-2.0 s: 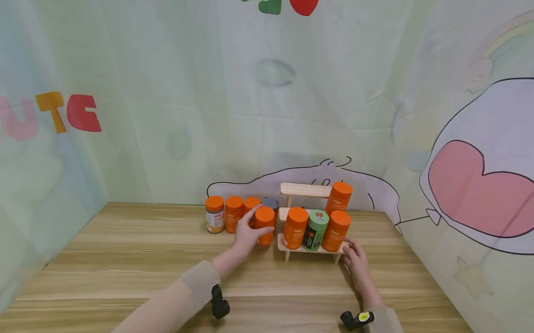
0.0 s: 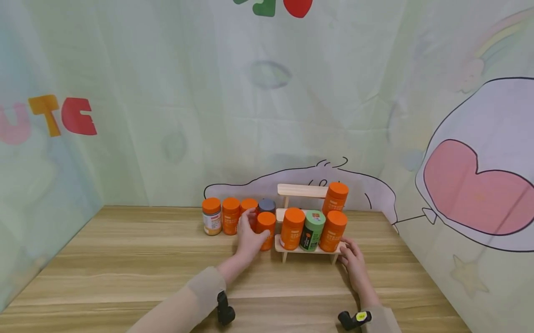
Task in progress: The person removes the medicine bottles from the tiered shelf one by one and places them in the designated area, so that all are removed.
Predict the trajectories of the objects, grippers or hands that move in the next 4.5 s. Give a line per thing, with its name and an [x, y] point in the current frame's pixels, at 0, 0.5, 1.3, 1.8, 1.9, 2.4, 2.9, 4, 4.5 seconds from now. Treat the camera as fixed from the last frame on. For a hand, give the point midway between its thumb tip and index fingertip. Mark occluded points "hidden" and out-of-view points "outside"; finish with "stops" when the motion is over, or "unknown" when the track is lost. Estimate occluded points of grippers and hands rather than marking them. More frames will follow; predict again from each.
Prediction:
orange medicine bottle: [335, 199] [335, 199] [335, 199] [337, 198] [337, 199] [336, 198] [333, 198] [304, 181] [276, 184]
left hand: [252, 219] [255, 196] [318, 177] [329, 186] [329, 187] [327, 191] [324, 192] [294, 169] [267, 172]

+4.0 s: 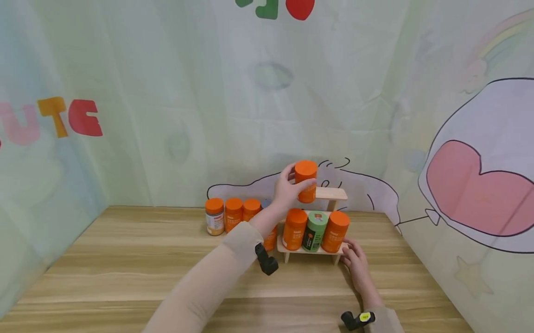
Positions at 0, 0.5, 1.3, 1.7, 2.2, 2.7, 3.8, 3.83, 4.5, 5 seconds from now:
orange medicine bottle: [306, 181] [278, 185] [246, 207] [245, 221] [246, 229] stops
left hand: [297, 170] [270, 173] [240, 195] [238, 208] [239, 215] [241, 217] [240, 214] [240, 213] [277, 214] [287, 218]

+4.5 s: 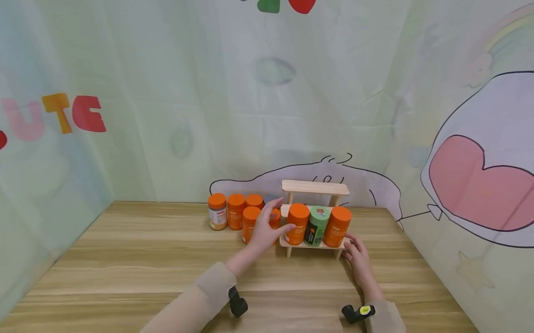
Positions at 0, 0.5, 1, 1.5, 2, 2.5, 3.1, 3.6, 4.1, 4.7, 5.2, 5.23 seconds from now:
orange medicine bottle: [297, 224] [297, 224] [297, 224] [297, 224] [296, 224] [295, 224] [277, 217] [248, 214] [232, 221] stops
left hand: [279, 210] [289, 213] [288, 216] [288, 216] [288, 216] [287, 216] [269, 208] [240, 207] [223, 212] [222, 216] stops

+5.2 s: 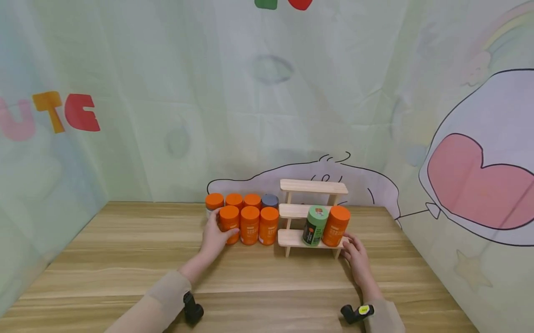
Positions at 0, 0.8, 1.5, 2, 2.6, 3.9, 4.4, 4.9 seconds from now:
left hand: [221, 217] [225, 206] [280, 205] [301, 212] [307, 217] [305, 217] [304, 217] [300, 218]

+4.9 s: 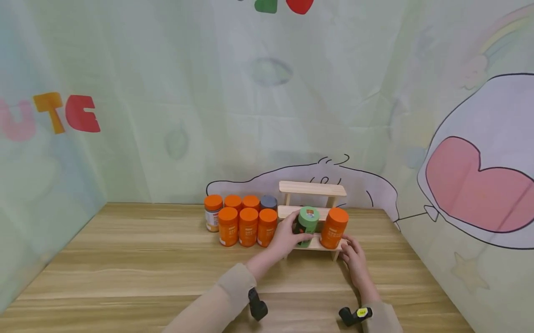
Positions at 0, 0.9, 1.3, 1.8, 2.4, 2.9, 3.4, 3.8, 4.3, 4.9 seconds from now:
green medicine bottle: [305, 227] [272, 220] [250, 217] [221, 220] [205, 226] stops
left hand: [299, 219] [265, 214] [243, 212] [216, 213] [198, 219] [198, 223] [197, 222] [204, 211] [223, 197] [274, 203]

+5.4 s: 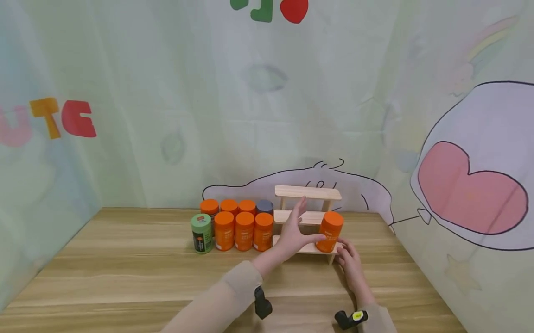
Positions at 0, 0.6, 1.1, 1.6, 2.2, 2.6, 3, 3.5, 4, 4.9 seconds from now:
orange medicine bottle: [330, 232] [330, 232] [330, 231] [330, 232] [331, 232] [330, 232] [328, 232] [320, 234] [303, 237] [263, 235]
left hand: [304, 214] [322, 221] [323, 221] [322, 221] [322, 222] [322, 222] [320, 222] [311, 223] [294, 225] [255, 225]

